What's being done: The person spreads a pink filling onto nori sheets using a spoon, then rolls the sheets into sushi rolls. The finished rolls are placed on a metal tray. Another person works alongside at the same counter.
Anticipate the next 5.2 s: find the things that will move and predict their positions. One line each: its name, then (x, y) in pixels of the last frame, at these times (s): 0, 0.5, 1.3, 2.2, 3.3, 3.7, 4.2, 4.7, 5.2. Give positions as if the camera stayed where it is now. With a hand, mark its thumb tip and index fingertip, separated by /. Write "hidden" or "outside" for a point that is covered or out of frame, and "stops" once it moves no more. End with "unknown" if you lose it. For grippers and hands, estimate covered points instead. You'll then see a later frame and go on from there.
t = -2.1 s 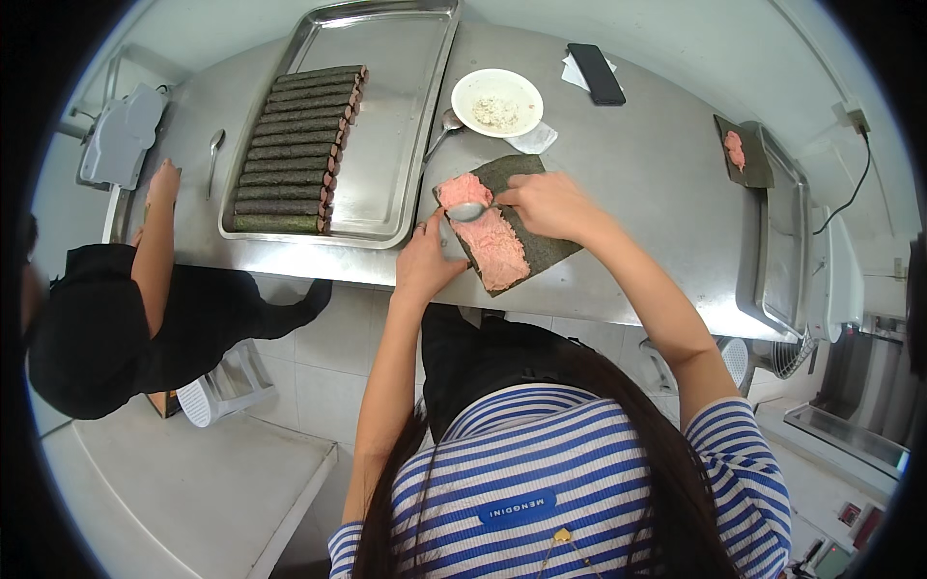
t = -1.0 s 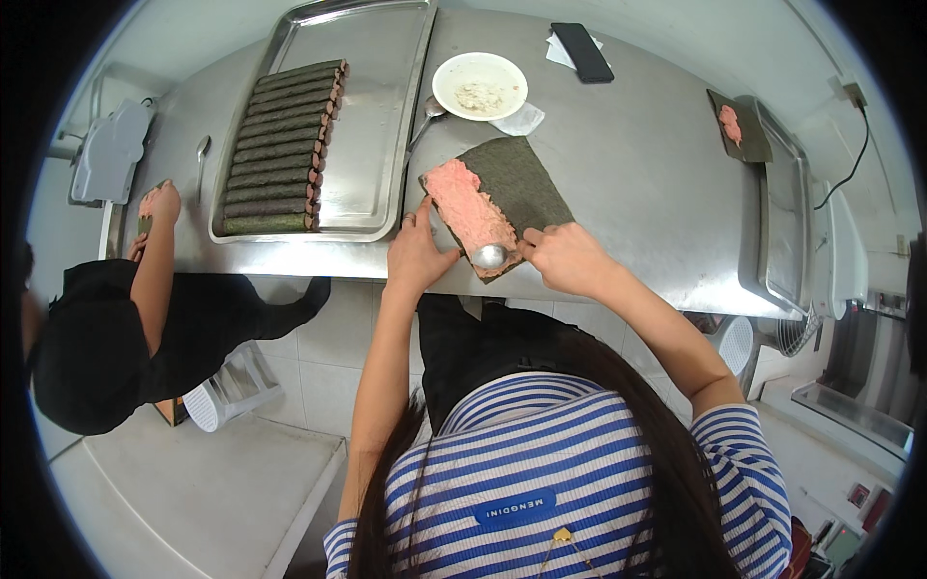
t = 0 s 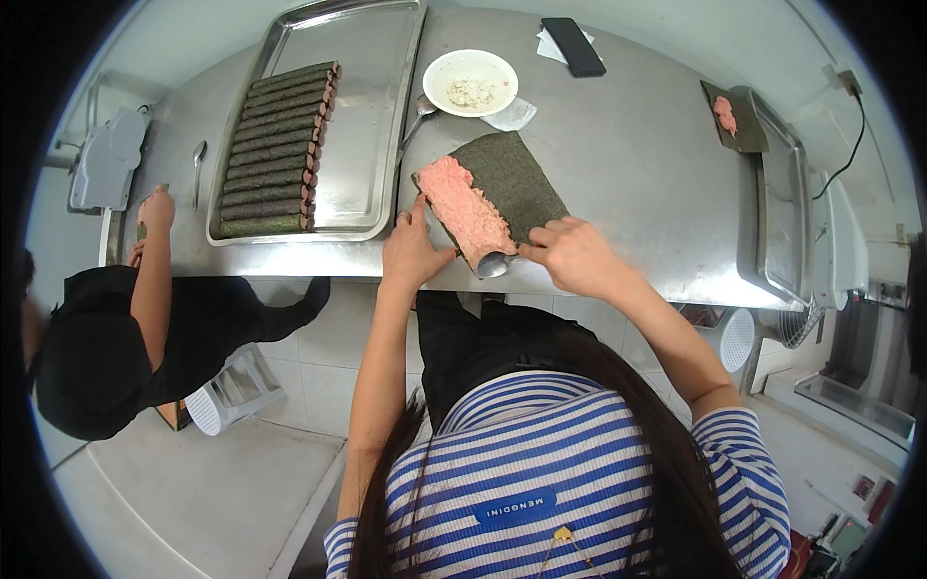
metal spoon: (500, 263) (529, 230) (466, 181) (448, 178) (450, 189) (456, 186) (477, 216) (483, 234) (483, 241)
right hand: (551, 260)/(530, 252) (580, 225)/(556, 218) (513, 169)/(490, 164) (483, 205)/(475, 189) (487, 207)/(486, 196) (507, 194)/(487, 186) (532, 212)/(508, 208) (537, 226)/(514, 226) (538, 248)/(517, 237)

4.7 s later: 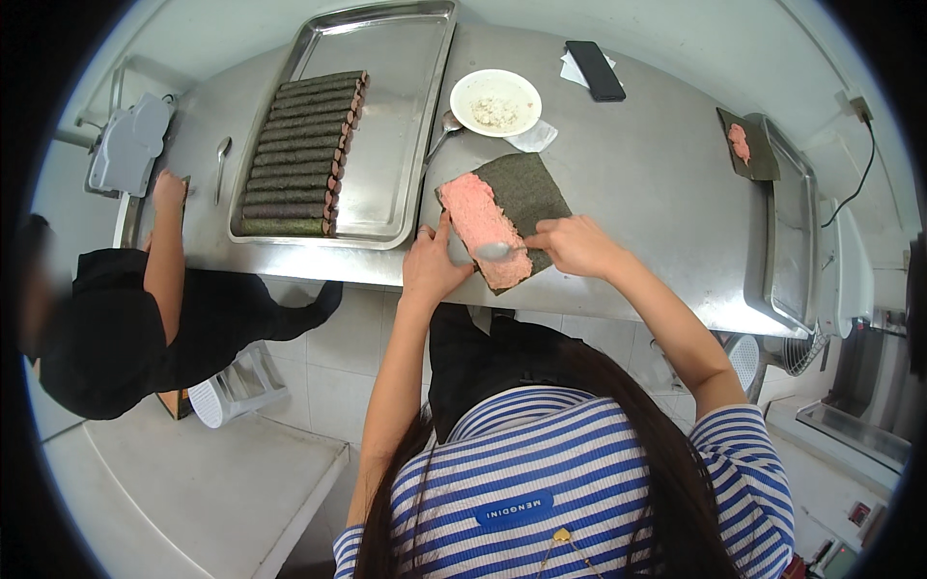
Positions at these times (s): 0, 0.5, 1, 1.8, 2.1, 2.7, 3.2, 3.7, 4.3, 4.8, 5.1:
metal spoon: (501, 250) (501, 258) (516, 245) (519, 223) (515, 246) (506, 290) (512, 288) (551, 263) (550, 256) (513, 239) (495, 205)
right hand: (553, 246)/(531, 245) (553, 267)/(534, 256) (568, 258)/(550, 248) (567, 245)/(550, 230) (560, 272)/(548, 258) (550, 311)/(536, 291) (558, 312)/(545, 292) (599, 278)/(582, 264) (597, 270)/(580, 254) (561, 237)/(542, 229) (540, 200)/(521, 196)

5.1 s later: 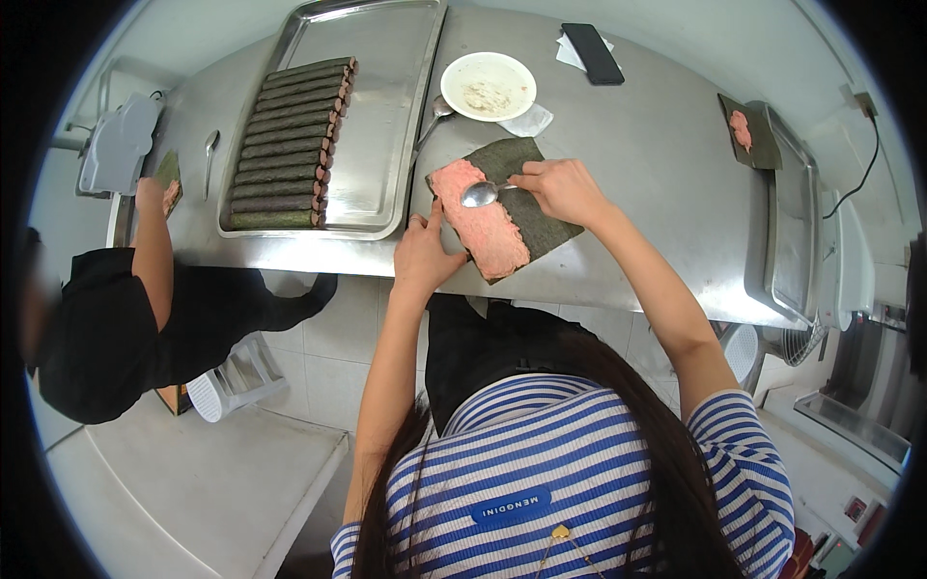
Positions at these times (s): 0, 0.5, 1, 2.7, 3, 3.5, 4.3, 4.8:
metal spoon: (488, 193) (475, 161) (459, 176) (546, 258) (524, 264) (518, 246) (498, 241) (479, 242)
right hand: (534, 187)/(515, 183) (518, 155)/(503, 150) (495, 197)/(494, 187) (595, 271)/(581, 266) (567, 295)/(554, 276) (559, 288)/(547, 266) (539, 278)/(527, 256) (527, 267)/(515, 245)

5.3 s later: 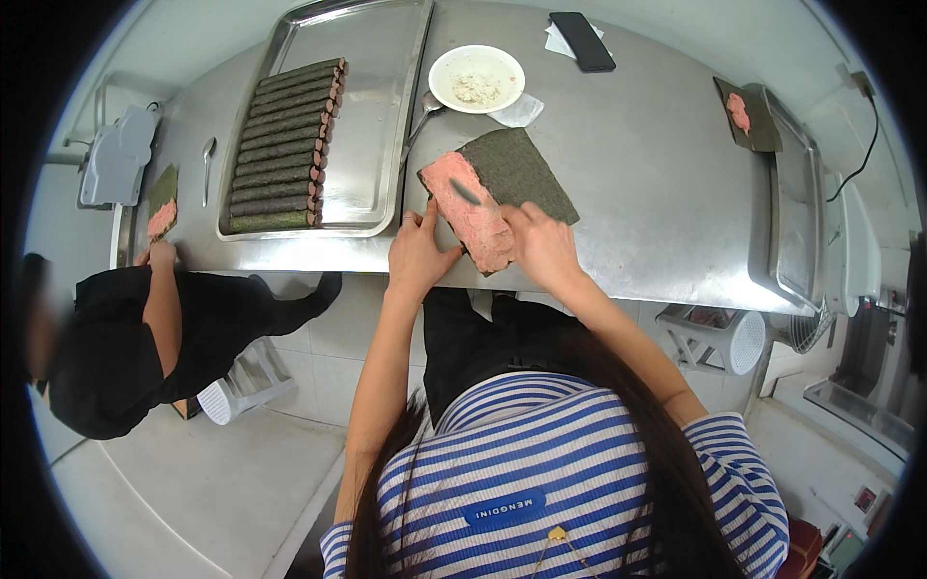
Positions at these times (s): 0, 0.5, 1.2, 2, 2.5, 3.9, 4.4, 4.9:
metal spoon: (472, 198) (471, 171) (446, 171) (462, 180) (455, 151) (466, 153) (470, 191) (468, 153)
right hand: (515, 233)/(510, 210) (509, 211)/(498, 187) (488, 192)/(477, 174) (507, 168)/(489, 165) (499, 142)/(482, 139) (513, 142)/(495, 140) (521, 191)/(504, 188) (519, 156)/(503, 151)

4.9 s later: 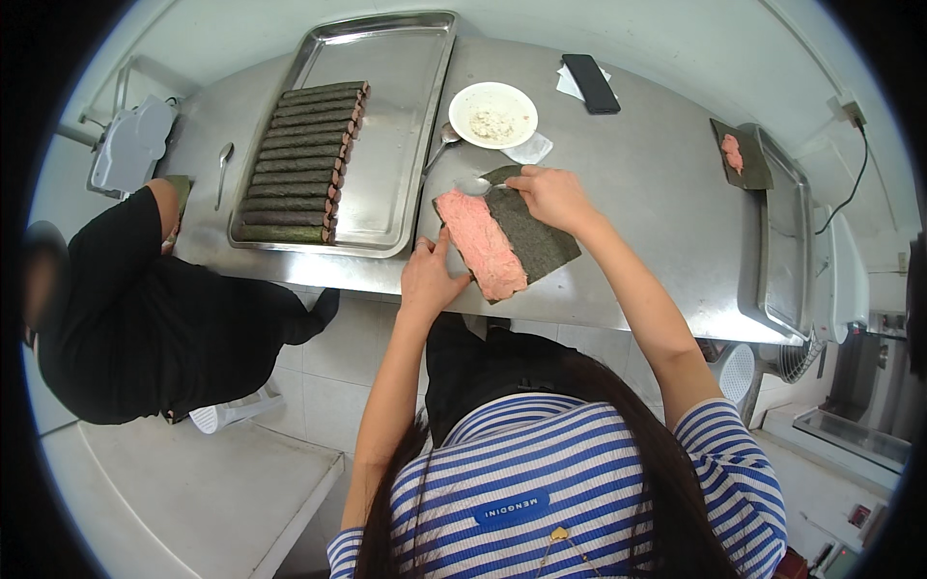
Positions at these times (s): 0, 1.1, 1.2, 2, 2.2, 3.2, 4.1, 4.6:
metal spoon: (479, 185) (485, 233) (498, 260) (515, 288) (509, 289) (545, 261) (511, 271) (511, 258)
right hand: (527, 191)/(512, 185) (535, 240)/(515, 233) (549, 260)/(528, 255) (565, 291)/(545, 279) (557, 292)/(540, 281) (587, 274)/(575, 261) (553, 253)/(532, 251) (554, 237)/(535, 239)

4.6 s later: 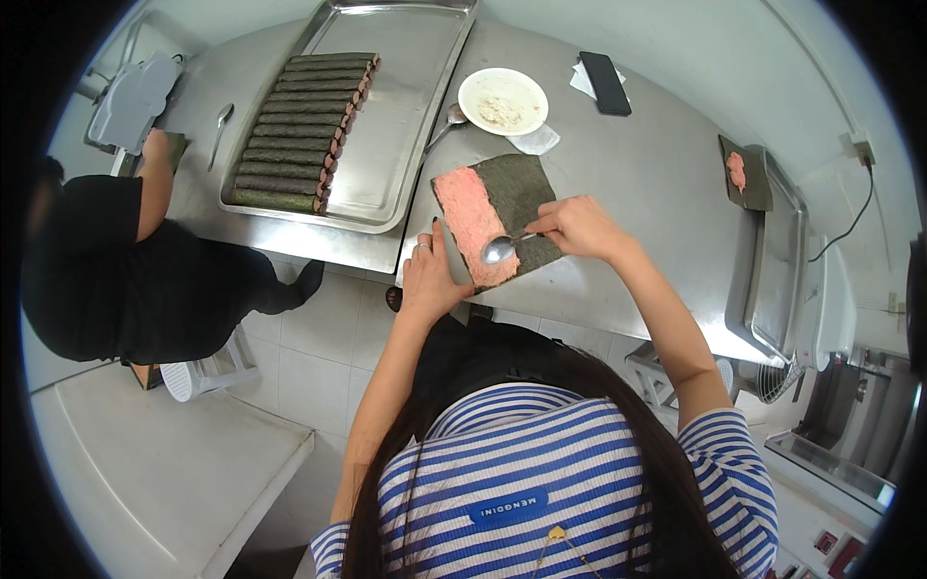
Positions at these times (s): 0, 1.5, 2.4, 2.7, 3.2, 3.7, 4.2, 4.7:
metal spoon: (504, 246) (486, 177) (463, 183) (486, 258) (504, 278) (500, 277) (538, 254) (498, 214)
right hand: (550, 230)/(531, 230) (530, 169)/(517, 167) (503, 198)/(495, 192) (534, 258)/(518, 249) (550, 293)/(539, 278) (546, 291)/(540, 280) (584, 262)/(569, 253) (542, 207)/(526, 201)

